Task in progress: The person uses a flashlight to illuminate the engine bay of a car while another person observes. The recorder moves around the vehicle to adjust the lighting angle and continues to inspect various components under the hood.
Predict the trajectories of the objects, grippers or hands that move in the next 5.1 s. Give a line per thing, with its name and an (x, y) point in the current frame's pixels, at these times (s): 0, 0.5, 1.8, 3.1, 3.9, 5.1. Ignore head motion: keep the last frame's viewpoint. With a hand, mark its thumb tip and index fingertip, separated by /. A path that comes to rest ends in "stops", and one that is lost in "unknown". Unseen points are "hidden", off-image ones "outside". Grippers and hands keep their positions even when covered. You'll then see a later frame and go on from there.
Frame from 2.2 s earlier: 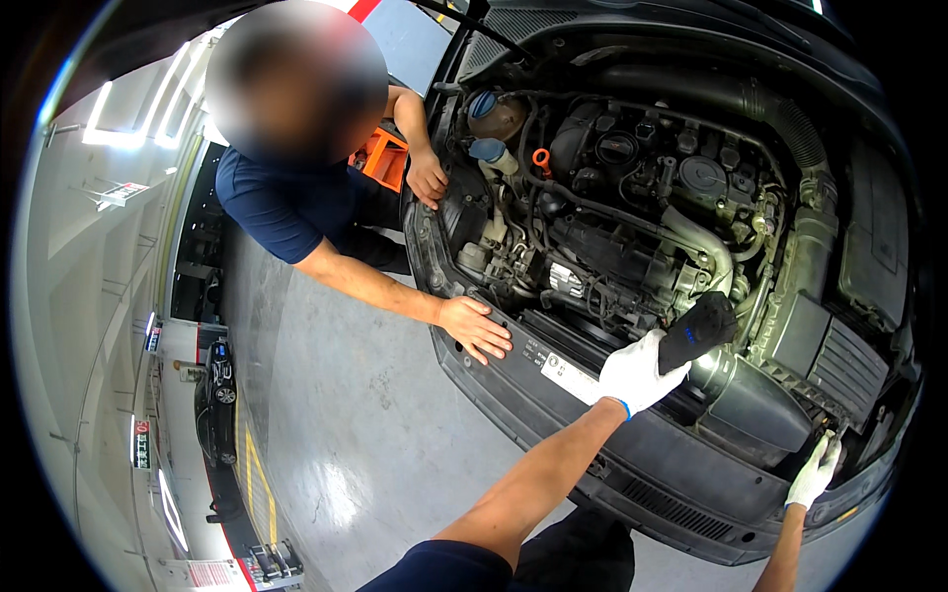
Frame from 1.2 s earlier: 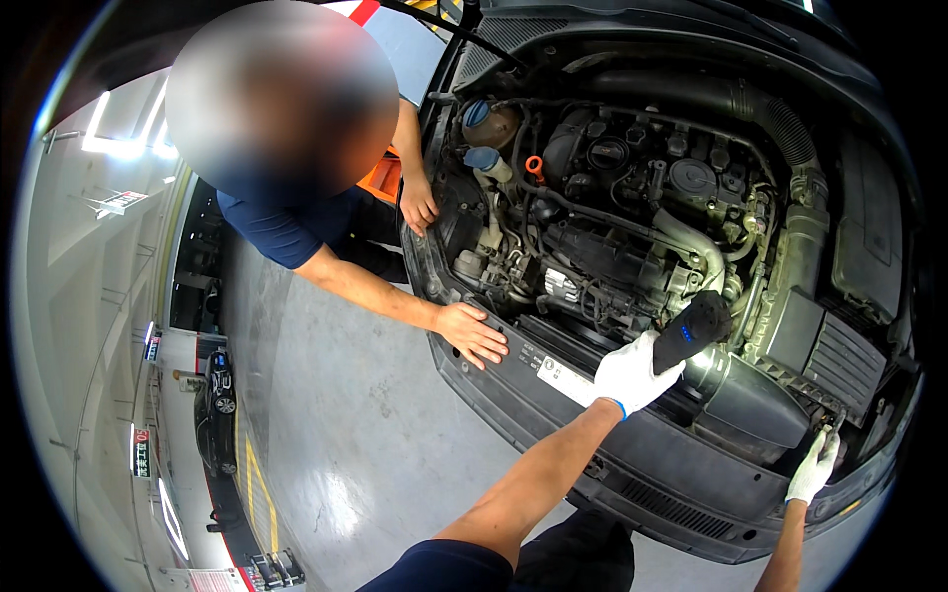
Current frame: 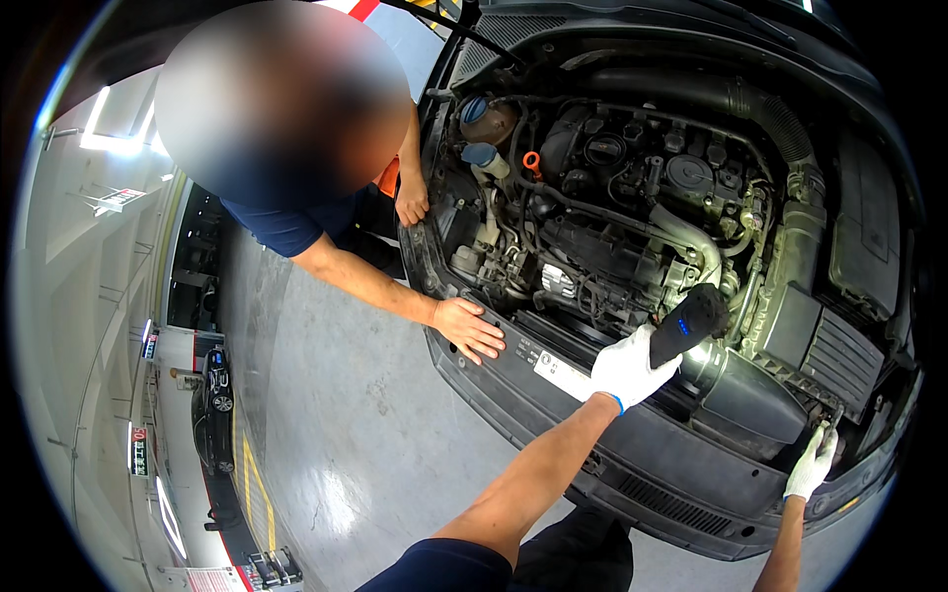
black handheld work light: (686, 324) (668, 315) (664, 284) (683, 324) (682, 315) (675, 311)
metal pliers: (828, 431) (825, 414) (603, 568) (835, 430) stops
left hand: (676, 358)/(648, 332) (669, 350)/(635, 336) (669, 333)/(632, 297) (673, 356)/(651, 327) (668, 349)/(648, 325) (667, 347)/(644, 320)
right hand: (821, 431)/(830, 424) (819, 416)/(825, 408) (602, 584)/(610, 578) (827, 423)/(829, 427) stops

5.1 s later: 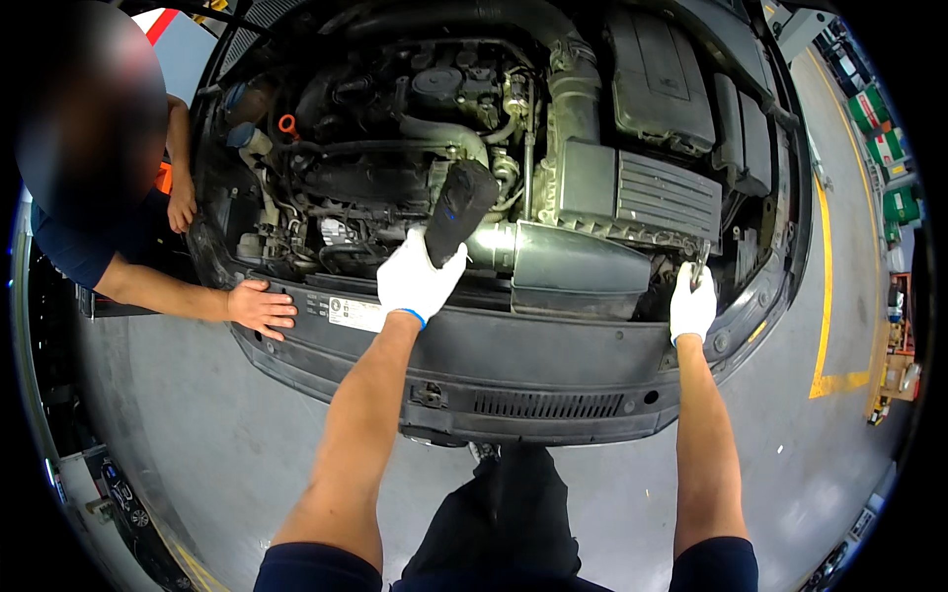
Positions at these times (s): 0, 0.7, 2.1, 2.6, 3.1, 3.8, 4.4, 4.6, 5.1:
black handheld work light: (456, 212) (476, 211) (442, 211) (465, 212) (464, 211) (458, 211) (459, 211) (460, 209) (487, 223)

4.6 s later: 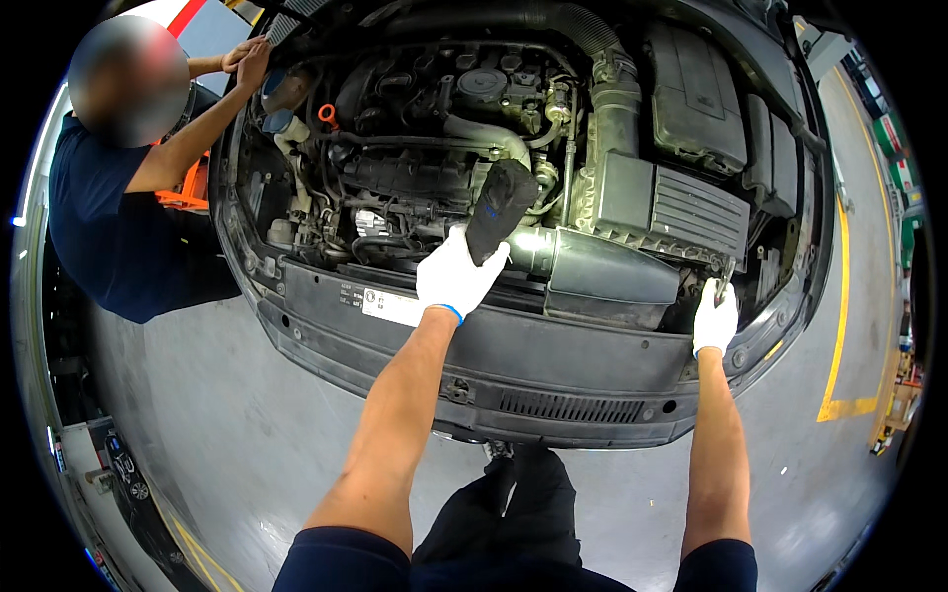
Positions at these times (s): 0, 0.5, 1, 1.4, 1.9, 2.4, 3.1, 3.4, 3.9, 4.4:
black handheld work light: (498, 210) (523, 225) (524, 220) (520, 216) (500, 208) stops

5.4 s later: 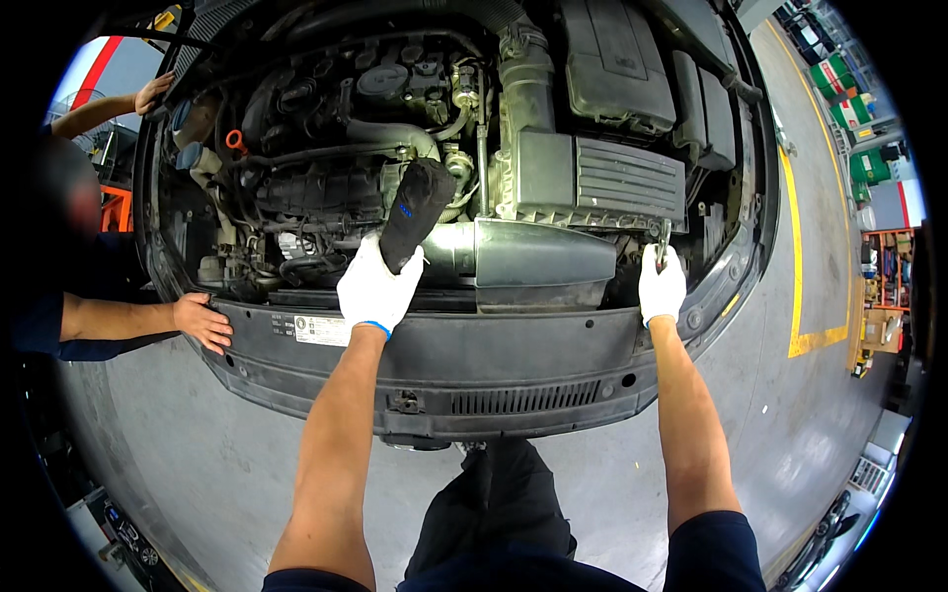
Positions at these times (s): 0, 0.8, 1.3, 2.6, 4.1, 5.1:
black handheld work light: (413, 213) (415, 214) (415, 213) (418, 212) (434, 208) (438, 208)
metal pliers: (662, 247) (663, 247) (663, 248) (663, 247) (682, 240) (672, 250)

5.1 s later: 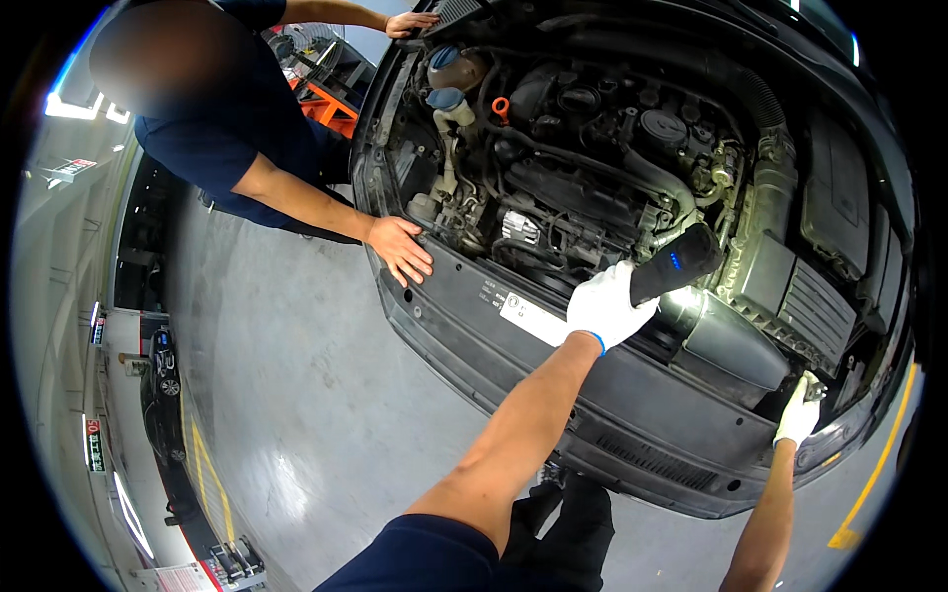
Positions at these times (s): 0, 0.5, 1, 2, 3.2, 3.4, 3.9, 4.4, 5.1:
black handheld work light: (674, 263) (671, 262) (672, 259) (667, 255) (655, 250) (659, 249) (660, 250) (659, 247) (665, 258)
left hand: (649, 296)/(627, 273) (652, 296)/(625, 272) (653, 296)/(626, 271) (642, 291)/(621, 263) (634, 286)/(610, 260) (638, 288)/(613, 260) (638, 289)/(613, 261) (637, 287)/(614, 267) (654, 294)/(620, 259)

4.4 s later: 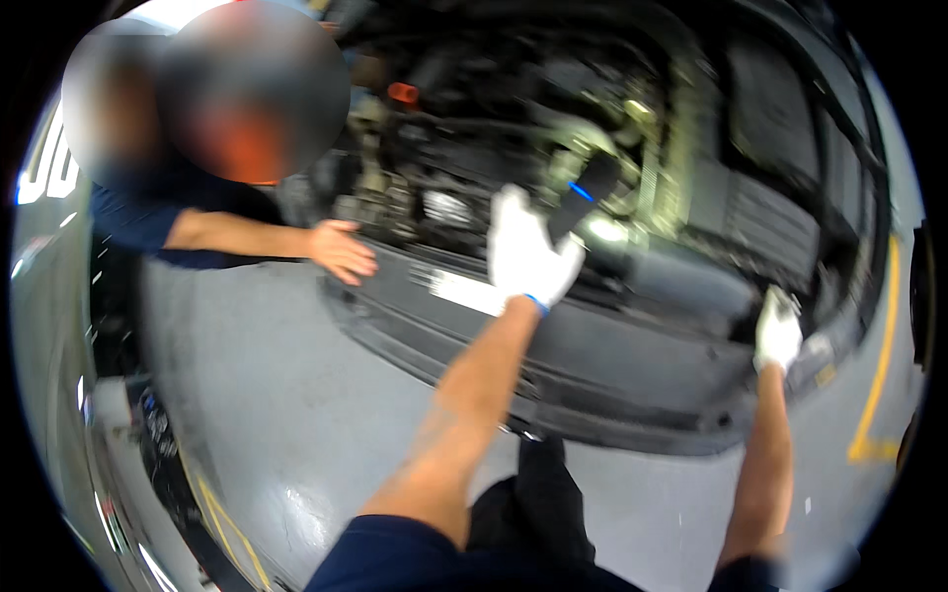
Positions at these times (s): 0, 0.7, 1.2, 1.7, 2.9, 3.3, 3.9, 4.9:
black handheld work light: (582, 197) (590, 206) (604, 215) (616, 245) (603, 218) (603, 217) (588, 211) (591, 212)
left hand: (567, 240)/(540, 226) (586, 244)/(544, 217) (575, 251)/(550, 217) (565, 257)/(557, 226) (580, 246)/(556, 222) (580, 246)/(555, 221) (579, 245)/(544, 218) (573, 242)/(540, 204)

